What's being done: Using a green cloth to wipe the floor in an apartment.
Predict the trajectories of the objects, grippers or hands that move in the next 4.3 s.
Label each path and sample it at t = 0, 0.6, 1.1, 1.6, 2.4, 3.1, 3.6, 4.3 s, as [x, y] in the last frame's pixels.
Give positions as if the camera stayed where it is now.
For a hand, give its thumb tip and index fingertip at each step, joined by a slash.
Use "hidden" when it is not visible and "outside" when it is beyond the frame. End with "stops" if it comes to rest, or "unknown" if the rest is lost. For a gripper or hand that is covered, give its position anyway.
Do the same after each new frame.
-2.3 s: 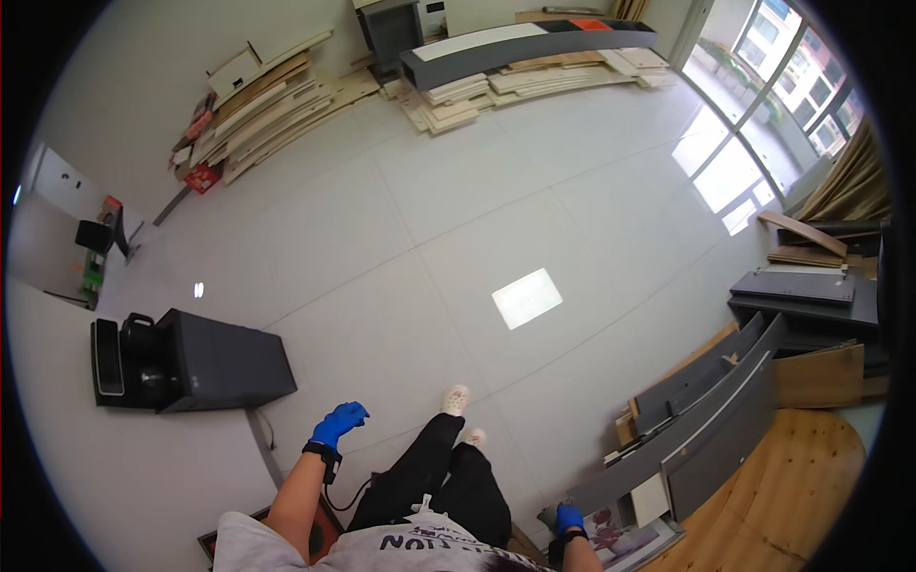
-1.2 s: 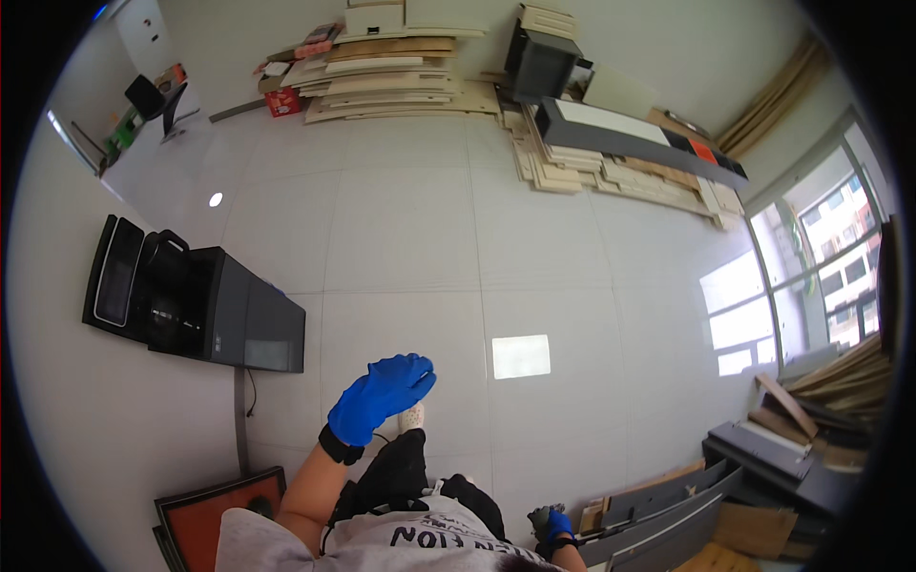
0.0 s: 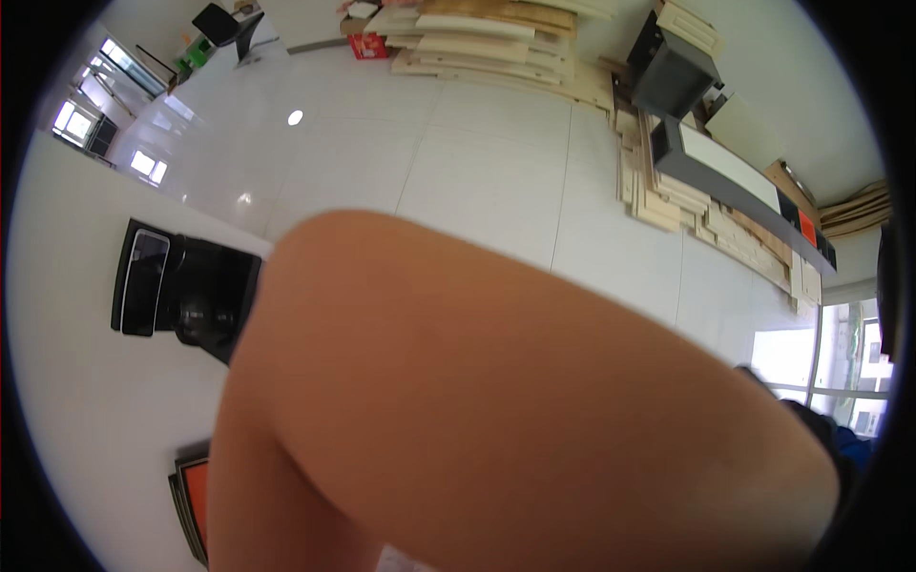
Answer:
green cloth: hidden hidden hidden hidden [577, 269] [439, 320] [511, 249] [553, 213]
steel wool scourer: hidden hidden hidden hidden hidden hidden [535, 259] [573, 218]
left hand: [785, 528]/[818, 514] [426, 215]/[435, 224] [465, 173]/[472, 160] [398, 150]/[391, 149] [423, 98]/[423, 100] [479, 66]/[482, 70] [473, 62]/[476, 63] [477, 43]/[482, 40]
right hand: [564, 451]/[563, 448] [553, 400]/[553, 404] [524, 221]/[527, 224] [546, 183]/[547, 185] [577, 257]/[588, 272] [427, 311]/[440, 316] [503, 247]/[508, 247] [543, 207]/[546, 211]

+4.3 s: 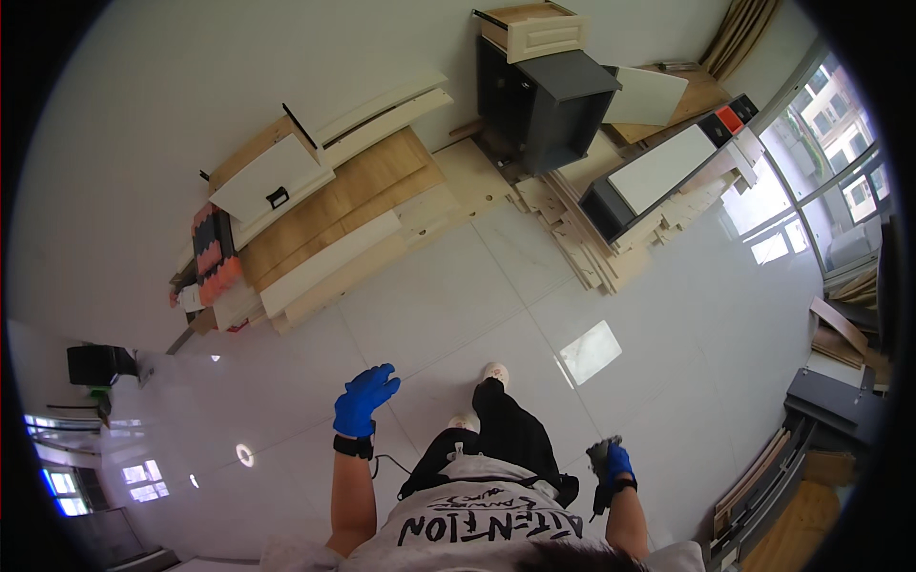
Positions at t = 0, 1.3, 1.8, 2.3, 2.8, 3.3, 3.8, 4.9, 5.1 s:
green cloth: [598, 456] [483, 246] [526, 249] [528, 207] [466, 186] [430, 178] [407, 185] [442, 187] [444, 174]
steel wool scourer: [614, 442] [493, 280] [439, 267] [420, 251] [429, 263] [439, 275] stops
left hand: [393, 387]/[388, 371] [468, 248]/[476, 229] [428, 235]/[428, 222] [415, 231]/[410, 212] [463, 179]/[472, 188] [403, 184]/[417, 186] [381, 183]/[400, 180] [397, 184]/[411, 191] [407, 170]/[418, 176]
right hand: [588, 460]/[591, 457] [468, 234]/[460, 236] [513, 253]/[502, 234] [535, 192]/[524, 188] [487, 189]/[492, 172] [449, 196]/[463, 182] [451, 210]/[452, 207] [456, 162]/[454, 167] [464, 139]/[464, 143]

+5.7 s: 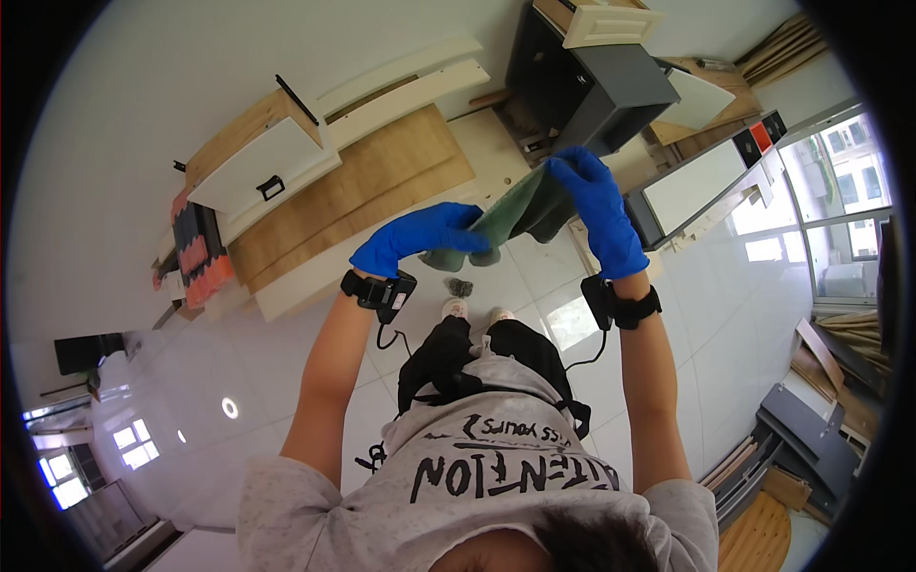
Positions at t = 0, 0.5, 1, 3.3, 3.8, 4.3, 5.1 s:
green cloth: [515, 214] [527, 214] [497, 247] [318, 508] [230, 502] [222, 509] [152, 483]
left hand: [487, 242]/[491, 237] [464, 244]/[458, 241] [448, 260]/[446, 257] [312, 515]/[317, 515] [234, 511]/[238, 507] [222, 518]/[219, 511] [155, 488]/[158, 485]
right hand: [559, 162]/[554, 159] [582, 166]/[573, 167] [551, 226]/[545, 225] [180, 425]/[185, 426] [184, 374]/[192, 370] [127, 420]/[131, 420] [129, 394]/[133, 394]

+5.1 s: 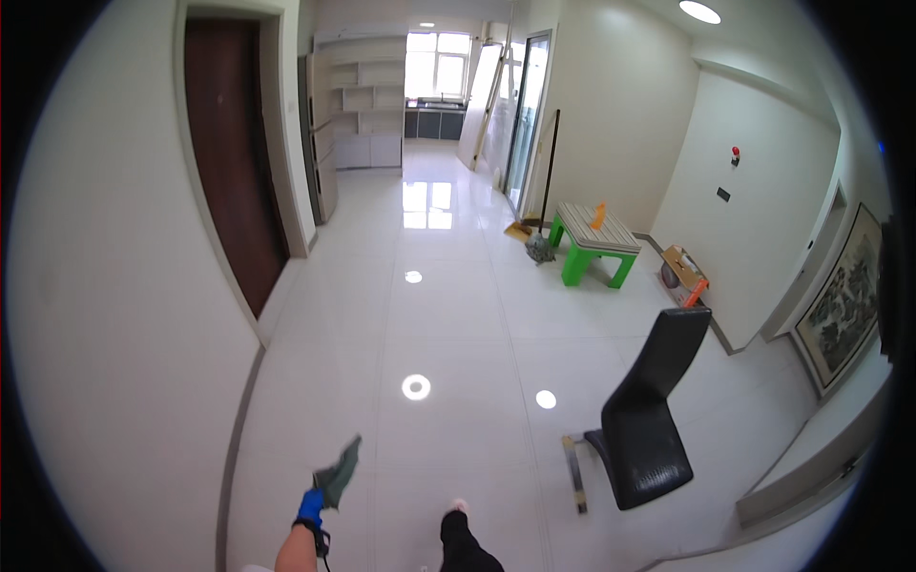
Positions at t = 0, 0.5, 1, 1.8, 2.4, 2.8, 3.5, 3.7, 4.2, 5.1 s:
green cloth: [338, 473] [331, 487] [374, 337] [386, 283] [399, 233] [407, 220] [395, 193] [401, 176] [401, 170] [404, 88]
left hand: [325, 489]/[330, 491] [319, 473]/[326, 481] [371, 332]/[371, 340] [380, 278]/[382, 284] [396, 232]/[396, 238] [402, 215]/[403, 219] [392, 189]/[394, 193] [398, 173]/[398, 178] [399, 166]/[398, 171] [402, 87]/[402, 89]
right hand: outside [506, 363]/[502, 366] [541, 408]/[539, 417] [496, 248]/[496, 253] [508, 248]/[506, 253] [505, 226]/[504, 230] [470, 97]/[472, 97] [462, 98]/[464, 98] [456, 100]/[455, 101] [476, 85]/[477, 87]

